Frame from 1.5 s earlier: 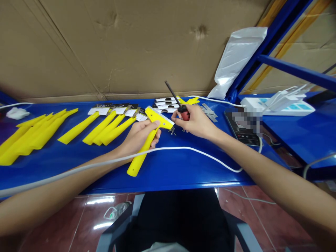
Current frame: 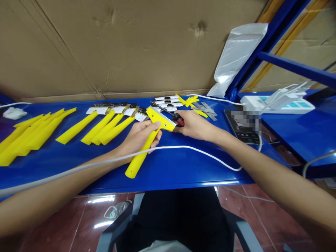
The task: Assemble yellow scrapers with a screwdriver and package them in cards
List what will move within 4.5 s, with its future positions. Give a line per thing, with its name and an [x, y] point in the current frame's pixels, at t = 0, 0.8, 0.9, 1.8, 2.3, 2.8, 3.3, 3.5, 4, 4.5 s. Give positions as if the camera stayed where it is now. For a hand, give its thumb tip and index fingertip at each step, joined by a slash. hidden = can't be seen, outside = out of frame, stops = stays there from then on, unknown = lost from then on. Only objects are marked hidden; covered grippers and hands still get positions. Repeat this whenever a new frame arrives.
yellow scraper: [148, 143] [148, 144] [148, 143] [148, 143] [148, 146] [146, 151] [148, 151] stops
red and black screwdriver: [176, 116] [176, 116] [176, 116] [175, 115] [191, 99] [180, 110] [175, 115] [177, 112] stops
left hand: [165, 122]/[160, 135] [165, 123]/[161, 136] [165, 123]/[161, 136] [164, 124]/[161, 137] [166, 127]/[163, 142] [171, 135]/[168, 144] [172, 136]/[169, 150] [172, 135]/[169, 149] [173, 136]/[170, 141] [171, 133]/[168, 143]
right hand: [173, 130]/[177, 125] [176, 125]/[174, 122] [176, 125]/[173, 122] [174, 121]/[174, 119] [169, 105]/[185, 109] [162, 121]/[175, 121] [159, 127]/[169, 125] [159, 128]/[167, 122] [160, 130]/[171, 121] [161, 129]/[173, 122]

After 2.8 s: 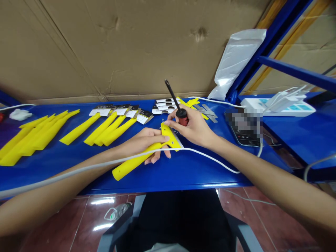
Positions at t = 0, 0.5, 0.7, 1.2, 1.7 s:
right hand: [163, 123]/[176, 123] [160, 129]/[171, 127] [160, 130]/[168, 124] [161, 131]/[172, 123] [162, 130]/[174, 124]

